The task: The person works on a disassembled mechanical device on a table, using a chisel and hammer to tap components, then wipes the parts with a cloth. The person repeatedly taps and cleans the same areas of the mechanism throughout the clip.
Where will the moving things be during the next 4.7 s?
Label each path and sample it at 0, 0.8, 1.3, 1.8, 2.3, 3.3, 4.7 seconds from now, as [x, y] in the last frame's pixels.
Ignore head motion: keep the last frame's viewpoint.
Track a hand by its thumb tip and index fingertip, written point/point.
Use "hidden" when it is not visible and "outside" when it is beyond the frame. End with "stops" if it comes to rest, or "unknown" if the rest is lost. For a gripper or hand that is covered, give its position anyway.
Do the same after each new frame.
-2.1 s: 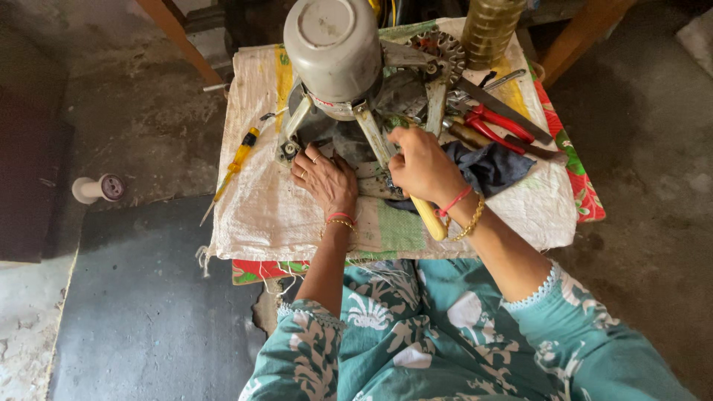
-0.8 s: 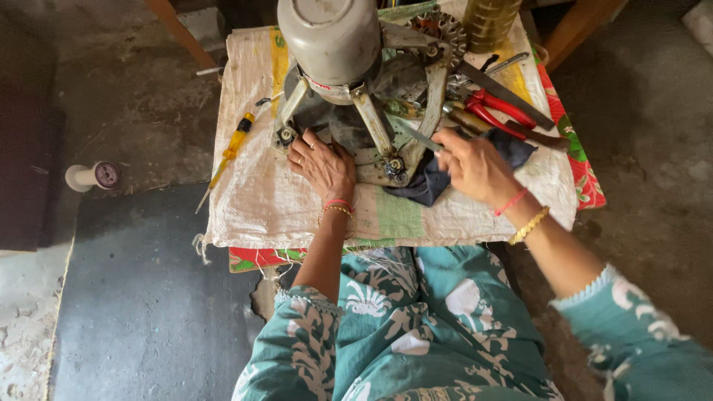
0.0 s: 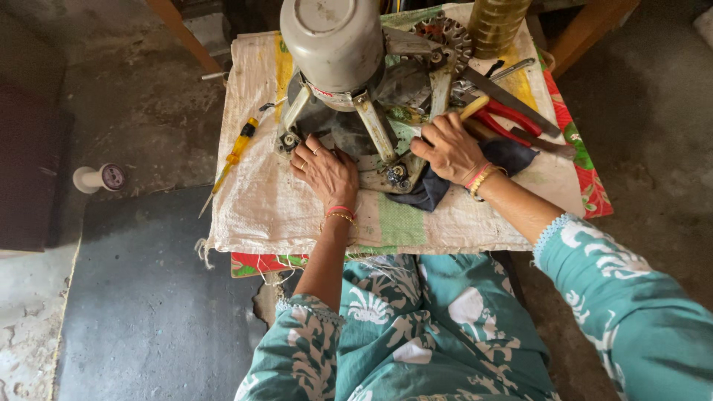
knife-like scraper with yellow wooden handle: [443, 123] [462, 137] [460, 139] [464, 150] [448, 169] [454, 146] [431, 165]
right hand: [421, 151]/[420, 145] [425, 155]/[421, 154] [423, 161]/[421, 157] [427, 159]/[424, 158] [415, 173]/[417, 167] [422, 152]/[418, 152] [411, 159]/[416, 163]

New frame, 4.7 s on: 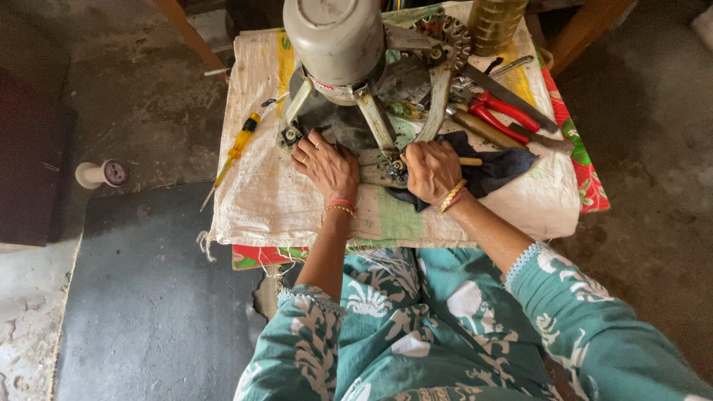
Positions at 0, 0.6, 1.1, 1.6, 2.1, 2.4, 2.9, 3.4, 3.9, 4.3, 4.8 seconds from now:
knife-like scraper with yellow wooden handle: [429, 159] [430, 158] [428, 158] [426, 161] [439, 178] [430, 189] [430, 189] [404, 212] [393, 216] [375, 213] [374, 208]
right hand: [409, 153]/[414, 157] [406, 154]/[413, 157] [403, 153]/[411, 159] [404, 157]/[409, 160] [420, 162]/[411, 133] [407, 175]/[401, 136] [414, 177]/[411, 146] [397, 186]/[401, 153] [383, 196]/[399, 159] [377, 190]/[394, 158] [378, 186]/[393, 159]

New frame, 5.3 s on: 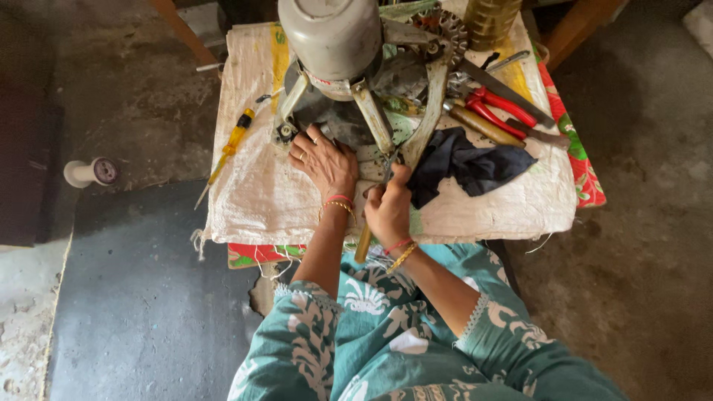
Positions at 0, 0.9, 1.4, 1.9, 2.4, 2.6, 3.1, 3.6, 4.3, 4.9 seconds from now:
knife-like scraper with yellow wooden handle: [374, 207] [436, 190] [438, 190] [432, 196] [423, 202] [420, 204] [421, 200] [428, 190] [447, 182] [469, 149]
right hand: [377, 182]/[392, 159] [411, 165]/[398, 144] [416, 166]/[401, 145] [417, 178]/[405, 156] [411, 174]/[402, 154] [407, 177]/[400, 152] [404, 174]/[400, 153] [408, 167]/[402, 149] [419, 170]/[402, 152] [428, 147]/[415, 135]

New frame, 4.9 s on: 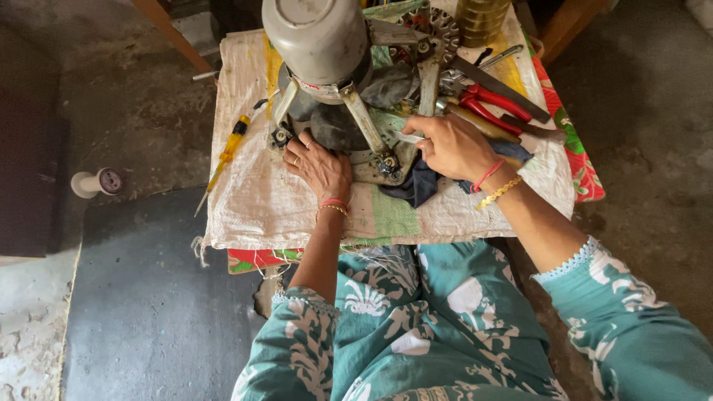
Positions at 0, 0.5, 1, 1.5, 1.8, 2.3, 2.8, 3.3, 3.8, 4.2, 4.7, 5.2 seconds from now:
knife-like scraper with yellow wooden handle: [462, 150] [454, 159] [454, 163] [448, 168] [405, 195] [396, 204] [393, 196] [393, 200] [393, 199] [401, 213] [398, 202] [395, 191]
left hand: [338, 152]/[309, 133] [338, 153]/[309, 135] [338, 153]/[308, 134] [345, 156]/[325, 147] [378, 162]/[387, 170] [380, 174]/[361, 154] [373, 159]/[359, 140] [378, 167]/[358, 143] [379, 168]/[361, 143] [382, 176]/[365, 150] [382, 170]/[366, 147] [375, 160]/[355, 135]
right hand: [422, 149]/[408, 138] [420, 160]/[403, 151] [421, 161]/[401, 151] [423, 146]/[423, 143] [390, 182]/[391, 178] [440, 122]/[444, 122] stops

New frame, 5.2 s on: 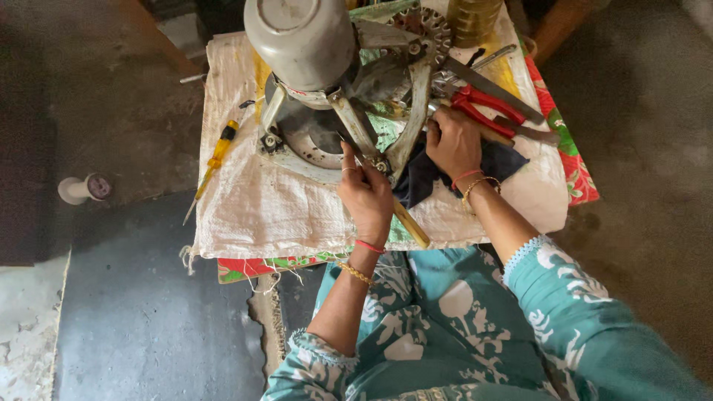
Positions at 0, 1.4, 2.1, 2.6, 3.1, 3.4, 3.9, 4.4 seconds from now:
knife-like scraper with yellow wooden handle: [387, 196] [392, 200] [382, 216] [380, 217] [384, 215] [382, 211] [382, 208] [386, 213]
left hand: [366, 164]/[345, 139] [371, 168]/[346, 147] [368, 179]/[354, 156] [371, 180]/[361, 155] [372, 175]/[361, 154] [371, 179]/[356, 156] [369, 178]/[347, 155] [373, 177]/[359, 153]

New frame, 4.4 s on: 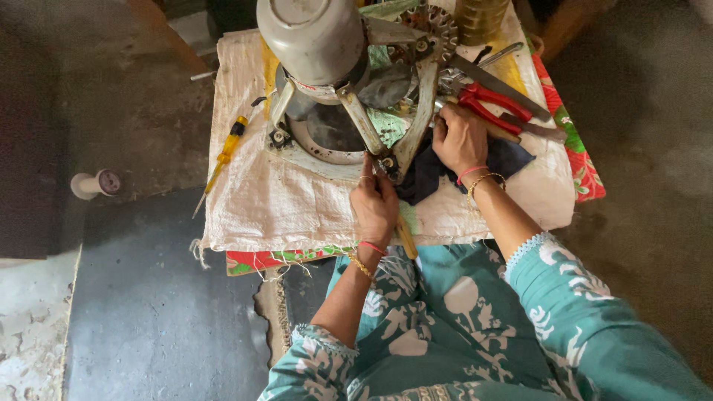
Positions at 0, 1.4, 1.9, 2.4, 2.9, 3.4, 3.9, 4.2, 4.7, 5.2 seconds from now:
knife-like scraper with yellow wooden handle: [392, 208] [437, 164] [424, 164] [438, 164] [434, 192] [434, 193] [442, 191] [454, 168] [460, 174] [452, 175]
left hand: [380, 172]/[366, 149] [358, 163]/[357, 143] [362, 163]/[361, 155] [361, 163]/[356, 148] [376, 167]/[367, 150] [371, 171]/[366, 151] [374, 171]/[369, 154] [372, 172]/[367, 152] [372, 171]/[368, 153] [374, 173]/[369, 165]
right hand: [438, 121]/[441, 119] [426, 164]/[402, 149] [428, 167]/[406, 155] [435, 162]/[418, 155] [418, 182]/[401, 153] [419, 187]/[406, 160] [417, 179]/[416, 158] [445, 165]/[439, 156] [439, 172]/[424, 152] [423, 170]/[413, 164]

